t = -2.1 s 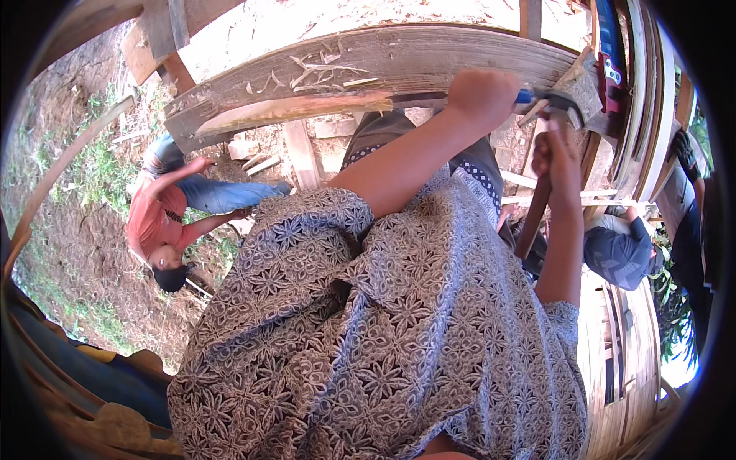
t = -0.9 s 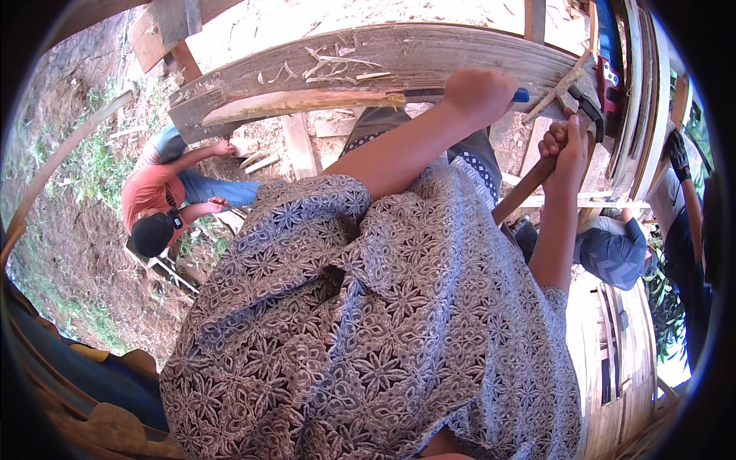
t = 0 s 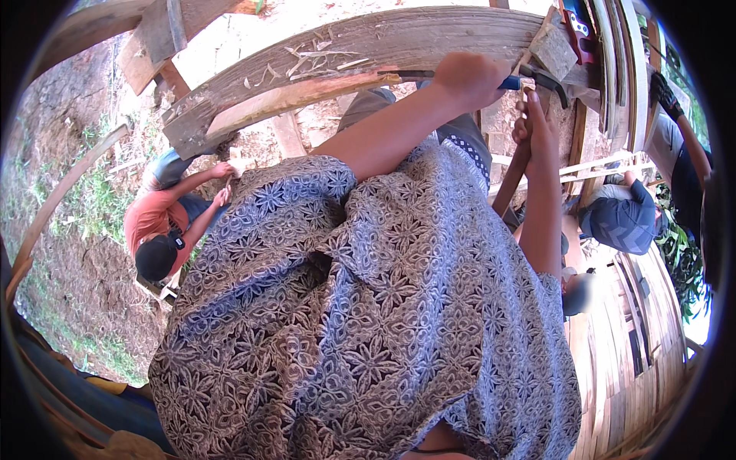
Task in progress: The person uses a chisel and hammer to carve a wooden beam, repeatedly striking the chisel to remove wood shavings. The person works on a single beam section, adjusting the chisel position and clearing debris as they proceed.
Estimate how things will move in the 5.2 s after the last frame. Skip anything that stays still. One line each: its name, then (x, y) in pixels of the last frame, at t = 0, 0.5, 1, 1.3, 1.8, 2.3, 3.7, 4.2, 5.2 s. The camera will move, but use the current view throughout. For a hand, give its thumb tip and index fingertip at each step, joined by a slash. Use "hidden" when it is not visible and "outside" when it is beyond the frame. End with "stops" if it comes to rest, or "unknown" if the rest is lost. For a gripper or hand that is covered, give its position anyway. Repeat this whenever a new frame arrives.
blue-handled chisel: (451, 78) (459, 57) (488, 52) (465, 40) (424, 19) (424, 24) (353, 19) (393, 40) (404, 46)
claw hammer with wooden handle: (522, 155) (514, 86) (547, 104) (520, 81) (474, 54) (473, 58) (530, 154) (526, 158) (525, 158)
left hand: (502, 89)/(493, 79) (359, 92)/(355, 48) (348, 70)/(347, 31) (426, 49)/(428, 8) (417, 25)/(426, 6) (433, 31)/(437, 15) (351, 11)/(344, 7) (403, 53)/(407, 37) (419, 58)/(412, 38)
right hand: (531, 95)/(525, 96) (502, 46)/(510, 39) (546, 62)/(554, 54) (502, 41)/(512, 28) (432, 12)/(448, 4) (428, 20)/(451, 13) (525, 111)/(525, 89) (522, 123)/(517, 112) (517, 127)/(514, 103)

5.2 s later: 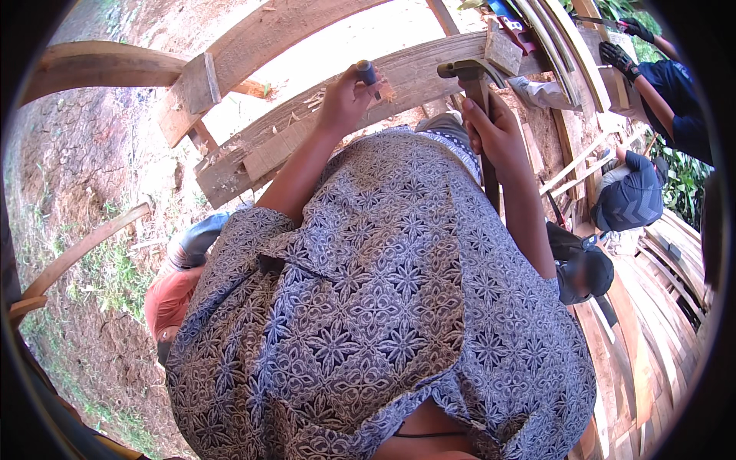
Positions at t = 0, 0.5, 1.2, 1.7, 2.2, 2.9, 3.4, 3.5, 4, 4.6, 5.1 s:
blue-handled chisel: (369, 78) (371, 80) (387, 86) (385, 82) (354, 83) (372, 88) stops
claw hammer with wooden handle: (485, 129) (488, 120) (456, 101) (461, 108) (489, 124) (479, 125) (477, 124) (477, 124) (475, 126) (469, 103) (452, 95)
left hand: (381, 83)/(374, 72) (383, 89)/(376, 72) (394, 96)/(388, 81) (393, 88)/(386, 76) (361, 85)/(354, 75) (382, 97)/(378, 87) (380, 96)/(375, 84) (381, 94)/(376, 84) (380, 95)/(375, 83) stops
right hand: (465, 102)/(460, 90) (465, 90)/(461, 90) (423, 96)/(438, 102) (433, 96)/(446, 98) (467, 102)/(468, 105) (456, 107)/(456, 108) (455, 108)/(455, 109) (455, 108)/(455, 109) (452, 111)/(453, 113) (437, 85)/(450, 93) (420, 83)/(436, 92)

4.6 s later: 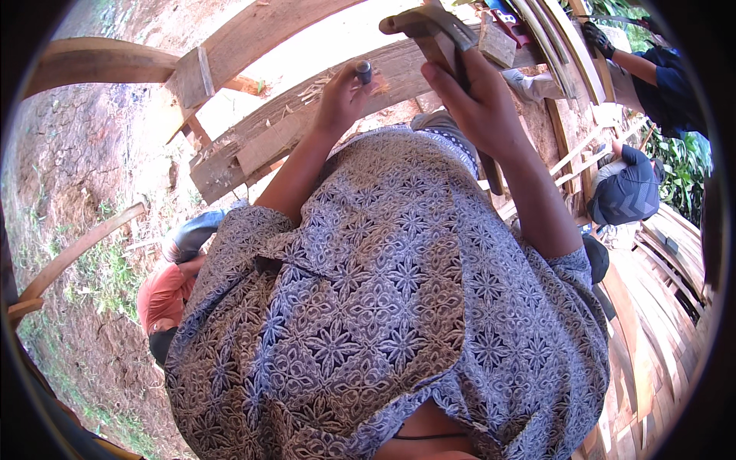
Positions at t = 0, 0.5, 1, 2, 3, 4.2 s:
blue-handled chisel: (365, 75) (361, 75) (346, 79) (352, 77) (362, 75) (322, 74)
claw hammer with wooden handle: (460, 90) (443, 82) (458, 104) (447, 100) (430, 87) (476, 111)
left hand: (373, 84)/(370, 70) (372, 81)/(365, 70) (356, 82)/(350, 71) (360, 85)/(359, 72) (370, 83)/(365, 70) (319, 66)/(315, 64)
right hand: (427, 71)/(441, 79) (410, 69)/(428, 79) (434, 96)/(440, 103) (424, 89)/(429, 97) (394, 76)/(409, 80) (455, 89)/(459, 97)

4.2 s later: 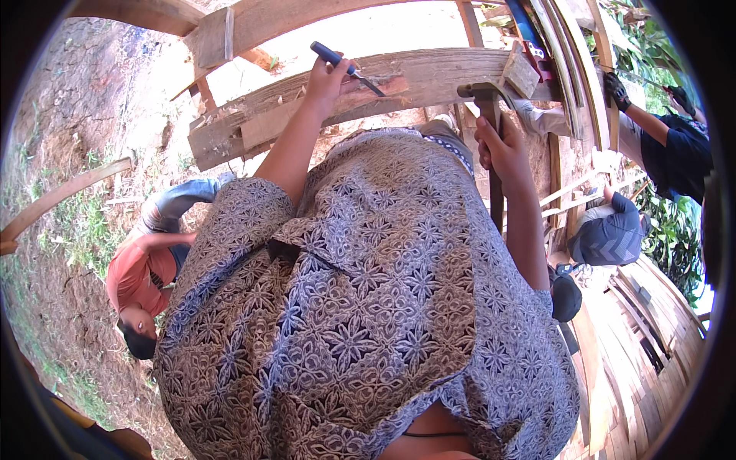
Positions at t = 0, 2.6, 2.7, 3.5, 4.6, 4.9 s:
blue-handled chisel: (347, 69) (375, 70) (377, 71) (305, 70) (315, 62) (318, 59)
claw hammer with wooden handle: (493, 144) (444, 83) (449, 94) (466, 105) (446, 89) (416, 55)
left hand: (347, 61)/(342, 57) (378, 83)/(377, 69) (379, 83)/(378, 68) (316, 67)/(309, 63) (329, 62)/(319, 58) (329, 62)/(318, 55)
right hand: (479, 119)/(480, 126) (410, 73)/(420, 71) (408, 76)/(419, 74) (446, 88)/(438, 77) (419, 73)/(418, 73) (379, 43)/(381, 43)

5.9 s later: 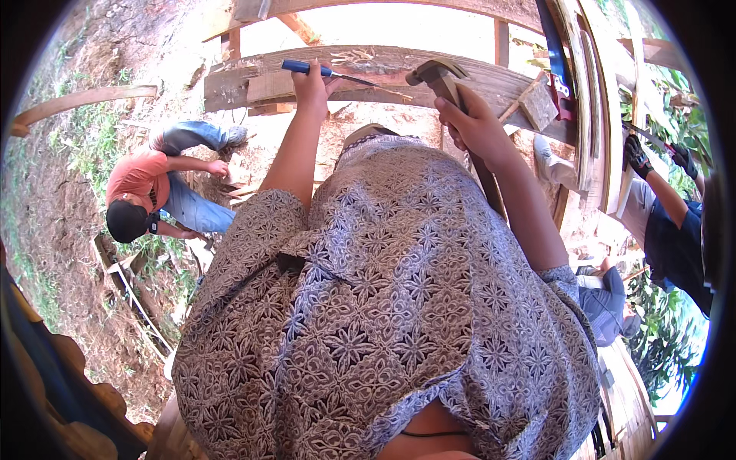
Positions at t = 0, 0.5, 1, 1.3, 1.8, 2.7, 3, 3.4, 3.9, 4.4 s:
blue-handled chisel: (328, 72) (340, 64) (350, 62) (360, 58) (359, 65) (323, 69) (330, 68) (337, 70) (344, 70) (354, 62)
claw hammer with wooden handle: (463, 127) (474, 127) (468, 125) (422, 68) (428, 62) (443, 117) (444, 117) (445, 118) (447, 119) (413, 77)
left hand: (318, 60)/(317, 61) (352, 62)/(344, 60) (363, 65)/(354, 61) (372, 65)/(361, 57) (368, 67)/(360, 62) (331, 67)/(322, 59) (340, 66)/(333, 61) (349, 70)/(344, 65) (355, 70)/(350, 64) (365, 66)/(355, 58)
right hand: (437, 98)/(440, 104) (454, 106)/(455, 111) (446, 102)/(445, 98) (393, 54)/(396, 45) (384, 44)/(397, 41) (416, 96)/(420, 86) (419, 96)/(426, 92) (418, 96)/(426, 86) (419, 95)/(426, 92) (372, 55)/(383, 50)

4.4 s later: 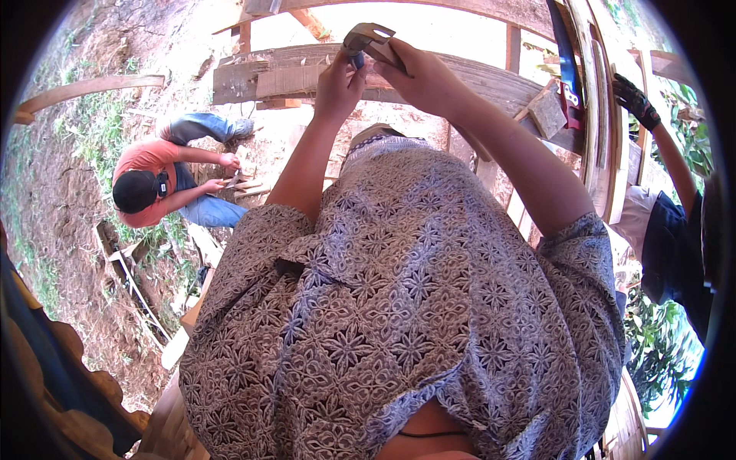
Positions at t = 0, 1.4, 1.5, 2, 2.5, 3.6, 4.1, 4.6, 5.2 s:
blue-handled chisel: (358, 61) (398, 73) (400, 77) (376, 72) (381, 82) (343, 90) (385, 72) (382, 75) (379, 79)
claw hammer with wooden handle: (416, 78) (462, 91) (458, 103) (483, 154) (482, 156) (488, 153) (488, 144) (486, 143) (452, 106)
left hand: (369, 65)/(359, 58) (410, 80)/(398, 62) (416, 84)/(403, 65) (381, 64)/(373, 66) (388, 78)/(384, 73) (361, 87)/(358, 87) (403, 75)/(396, 75) (400, 77)/(393, 78) (394, 82)/(391, 77)
right hand: (376, 56)/(387, 51) (432, 78)/(435, 72) (429, 90)/(437, 85) (463, 133)/(470, 135) (462, 133)/(470, 135) (468, 127)/(473, 126) (467, 118)/(474, 117) (466, 118)/(472, 117) (410, 85)/(422, 82)

